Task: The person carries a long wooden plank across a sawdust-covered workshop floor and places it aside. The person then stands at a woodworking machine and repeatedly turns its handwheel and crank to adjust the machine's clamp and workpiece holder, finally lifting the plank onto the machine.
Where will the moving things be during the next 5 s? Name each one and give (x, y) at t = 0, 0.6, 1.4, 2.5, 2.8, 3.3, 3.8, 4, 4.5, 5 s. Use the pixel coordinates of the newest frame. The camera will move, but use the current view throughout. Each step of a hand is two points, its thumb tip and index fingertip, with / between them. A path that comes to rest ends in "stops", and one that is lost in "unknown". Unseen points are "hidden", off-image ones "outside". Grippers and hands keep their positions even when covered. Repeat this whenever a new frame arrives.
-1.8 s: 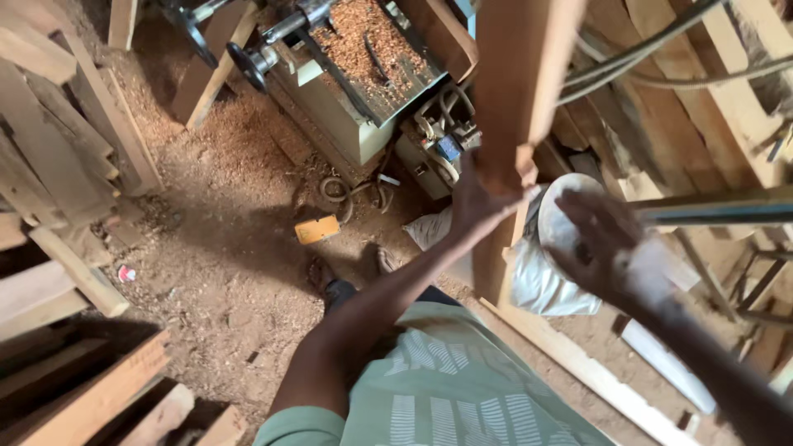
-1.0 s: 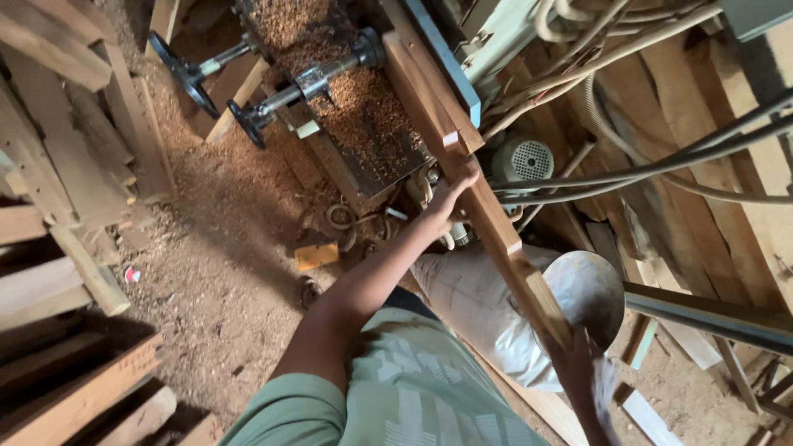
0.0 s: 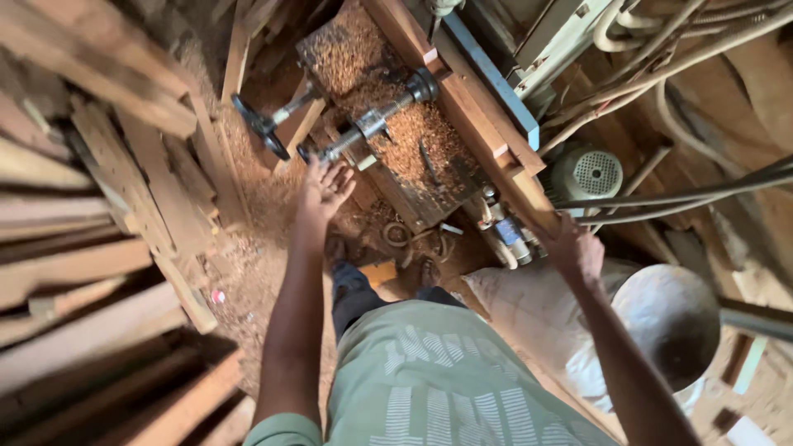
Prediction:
long notched wooden plank: (465, 114) (465, 136) stops
large black handwheel: (260, 126) (260, 126) (260, 126) (260, 126) (260, 126) (260, 126) (260, 126) (260, 126) (261, 155) (273, 170)
metal clamp screw with crank handle: (369, 124) (364, 132) (369, 134) (362, 135) (356, 131) (360, 138) (367, 148) (366, 149) (347, 127) (322, 99)
left hand: (309, 147)/(331, 156) (386, 213)/(393, 207) (340, 141)/(332, 147) (347, 158)/(346, 133) (325, 154)/(330, 149) (334, 154)/(304, 155) (327, 153)/(319, 146) (327, 151)/(316, 143) (329, 159)/(309, 161) (291, 139)/(277, 148)
right hand: (532, 226)/(560, 214) (488, 259)/(541, 251) (454, 351)/(483, 354) (388, 248)/(397, 239) (340, 161)/(341, 175) (342, 192)/(333, 200) (336, 351)/(328, 346) (330, 329)/(320, 323) (249, 165)/(278, 161) (245, 155)/(278, 179)

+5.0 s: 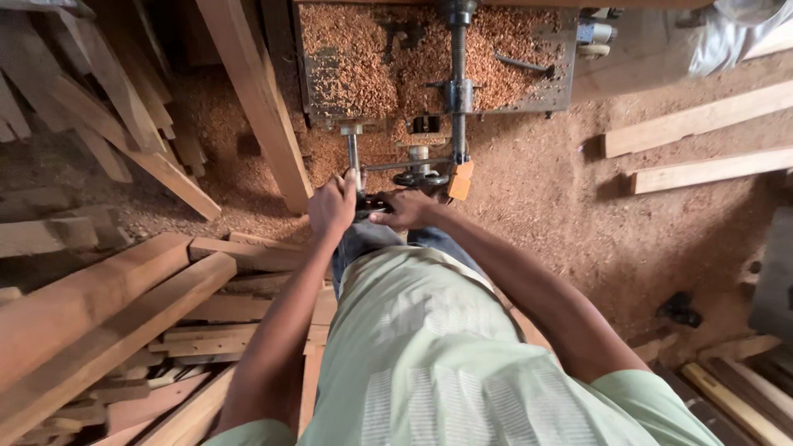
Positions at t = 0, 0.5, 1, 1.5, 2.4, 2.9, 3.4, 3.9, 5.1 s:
large black handwheel: (367, 206) (358, 208) (350, 209) (351, 209) (359, 210) (353, 210) (363, 211) (362, 211) (356, 212)
left hand: (356, 168)/(347, 188) (350, 167)/(343, 189) (343, 171)/(349, 184) (341, 170)/(348, 190) (346, 176)/(341, 199) (343, 180)/(346, 192) (353, 183)/(341, 200) (360, 186)/(348, 194) (345, 182)/(342, 197)
right hand: (360, 223)/(381, 207) (347, 219)/(366, 196) (333, 227)/(353, 200) (340, 226)/(356, 202) (348, 226)/(370, 211) (334, 229)/(371, 200) (349, 226)/(359, 203) (353, 225)/(362, 206) (347, 228)/(365, 207)

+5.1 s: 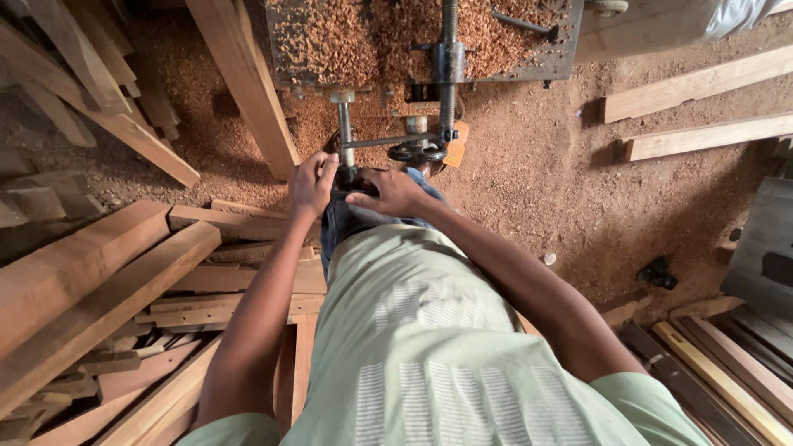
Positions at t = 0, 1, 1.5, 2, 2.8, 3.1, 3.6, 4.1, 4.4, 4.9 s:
small black handwheel: (416, 151) (416, 151) (408, 160) (412, 158) (407, 158) (408, 155) (396, 156) (392, 150) (392, 155) (399, 152)
left hand: (337, 149)/(333, 165) (358, 165)/(361, 169) (413, 128)/(414, 140) (408, 132)/(425, 145) (406, 129)/(401, 124) (407, 108)/(408, 115) (408, 123)/(414, 133) (396, 139)/(406, 152) (393, 133)/(405, 158) (403, 138)/(410, 157)
right hand: (340, 200)/(358, 176) (395, 162)/(400, 169) (436, 133)/(427, 133) (427, 113)/(412, 128) (408, 124)/(406, 129) (427, 121)/(417, 132) (406, 135)/(403, 144) (412, 132)/(411, 149) (425, 139)/(420, 144) (413, 141)/(416, 144)

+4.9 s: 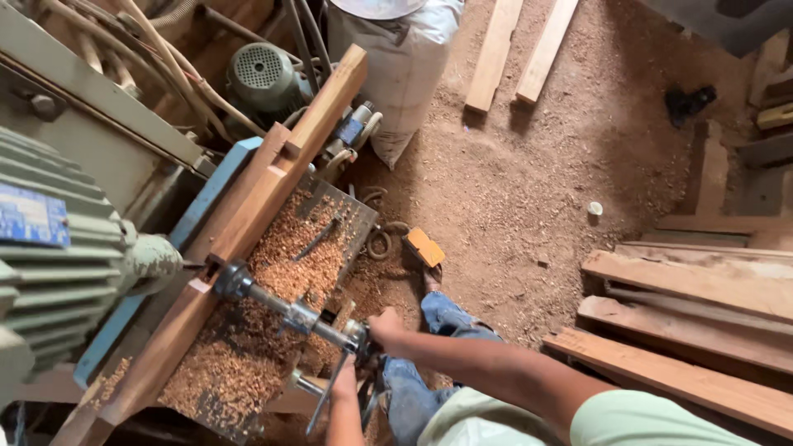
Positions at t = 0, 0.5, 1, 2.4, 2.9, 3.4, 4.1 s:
large black handwheel: (368, 399) (368, 399) (368, 399) (368, 399) (356, 421) stops
left hand: (358, 331)/(377, 332) (365, 306)/(375, 295) (347, 329)/(353, 321) (355, 341)/(361, 338) (328, 402)/(330, 401) (314, 415)/(331, 410) (315, 419)/(334, 413)
right hand: (368, 321)/(374, 315) (378, 321)/(384, 316) (376, 305)/(378, 307) (361, 322)/(360, 338) (356, 426)/(360, 392) outside/(377, 415) outside/(380, 415)

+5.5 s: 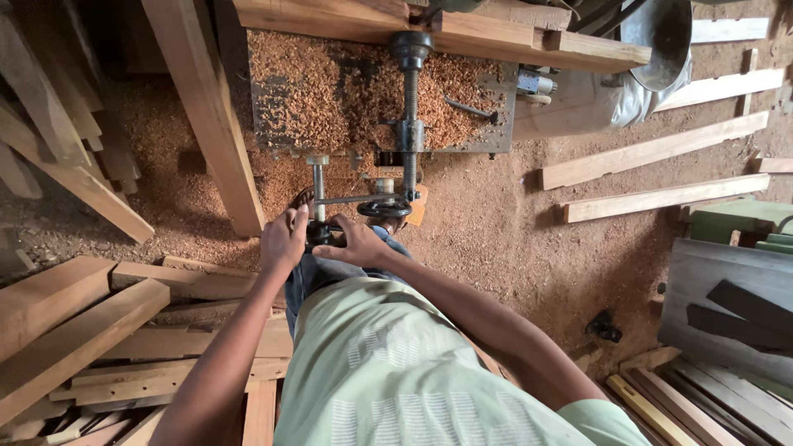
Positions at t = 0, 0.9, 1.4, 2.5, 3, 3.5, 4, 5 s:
left hand: (307, 200)/(303, 220) (304, 199)/(300, 220) (305, 204)/(299, 223) (299, 202)/(296, 221) (298, 203)/(292, 220) (316, 205)/(305, 221) (312, 208)/(303, 221) (311, 194)/(318, 206)
right hand: (307, 254)/(329, 213) (298, 257)/(330, 214) (302, 259)/(330, 212) (297, 259)/(335, 246) (295, 262)/(318, 242) (306, 260)/(316, 231) (317, 257)/(325, 242) (305, 256)/(350, 255)

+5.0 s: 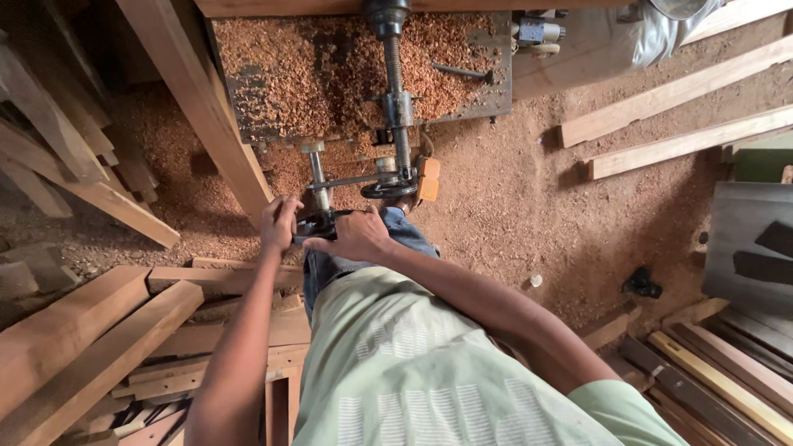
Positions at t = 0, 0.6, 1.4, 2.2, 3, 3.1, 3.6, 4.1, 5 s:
left hand: (299, 184)/(309, 195) (301, 185)/(311, 199) (301, 183)/(313, 202) (302, 192)/(303, 213) (300, 193)/(305, 216) (301, 192)/(304, 214) (294, 192)/(304, 206) (301, 197)/(297, 218) (301, 195)/(299, 217)
right hand: (302, 249)/(351, 242) (301, 250)/(347, 244) (301, 249)/(342, 214) (308, 250)/(330, 229) (303, 251)/(326, 226) (304, 250)/(325, 223) (296, 251)/(335, 216) (306, 253)/(330, 226) (305, 251)/(330, 225)

